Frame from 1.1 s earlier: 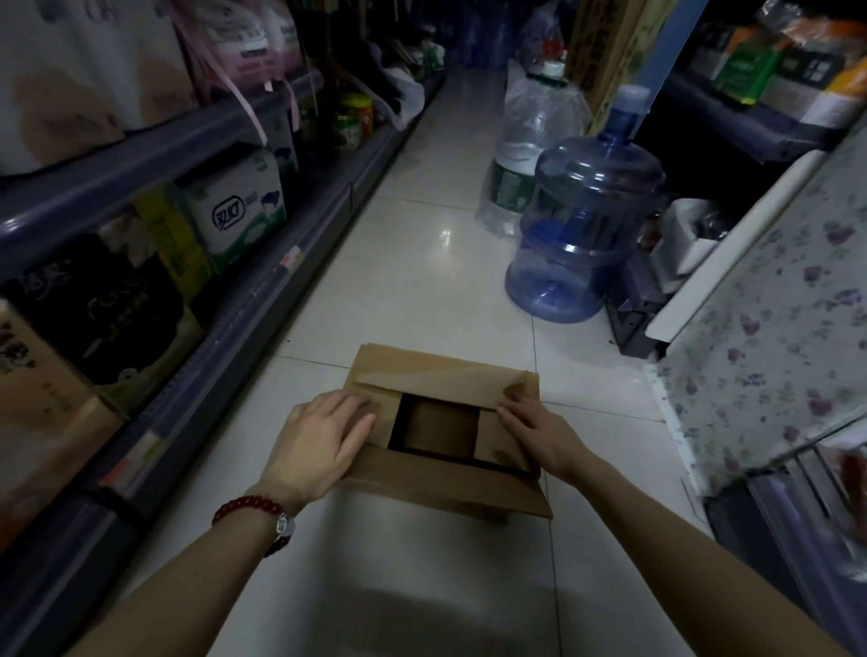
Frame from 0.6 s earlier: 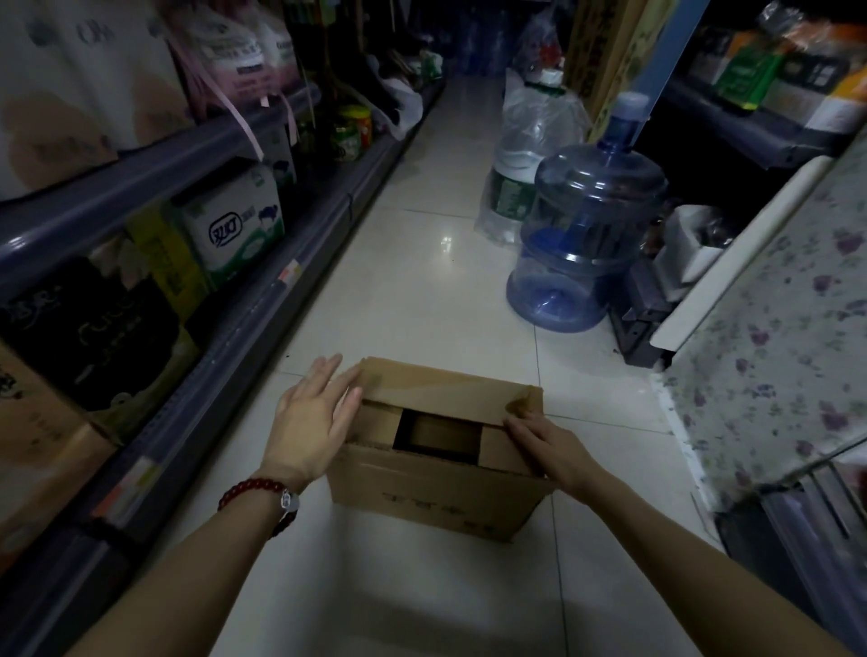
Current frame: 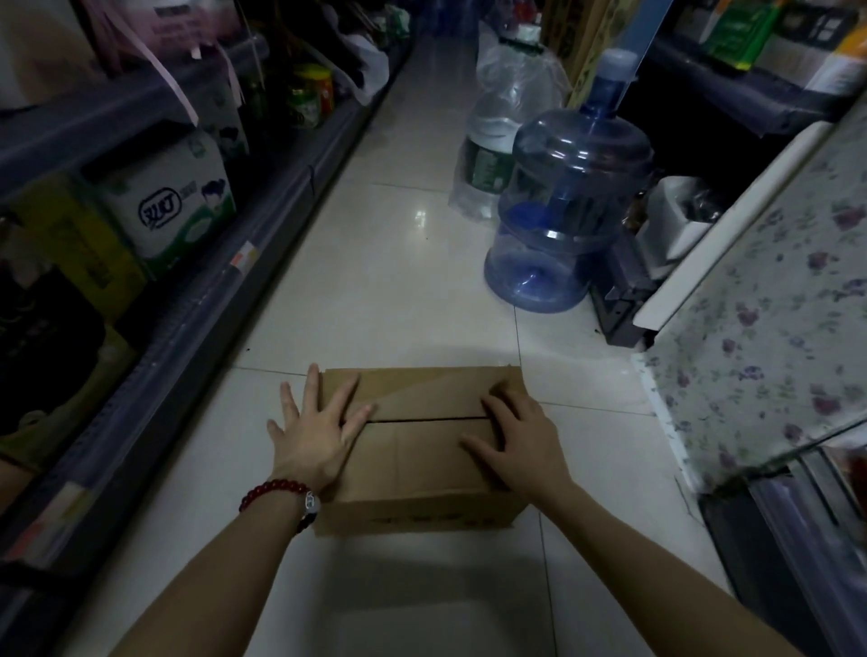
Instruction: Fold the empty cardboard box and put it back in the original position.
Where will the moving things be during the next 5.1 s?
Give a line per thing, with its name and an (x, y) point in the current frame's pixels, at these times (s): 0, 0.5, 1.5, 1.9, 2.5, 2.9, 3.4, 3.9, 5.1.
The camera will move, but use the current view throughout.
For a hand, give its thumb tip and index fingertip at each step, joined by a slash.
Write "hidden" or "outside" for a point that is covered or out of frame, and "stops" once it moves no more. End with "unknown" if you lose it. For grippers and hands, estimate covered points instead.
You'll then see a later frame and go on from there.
brown cardboard box: (420, 442) (417, 444) hidden hidden hidden outside outside (400, 22) (396, 166)
left hand: (369, 405)/(357, 373) (359, 430)/(343, 389) unknown

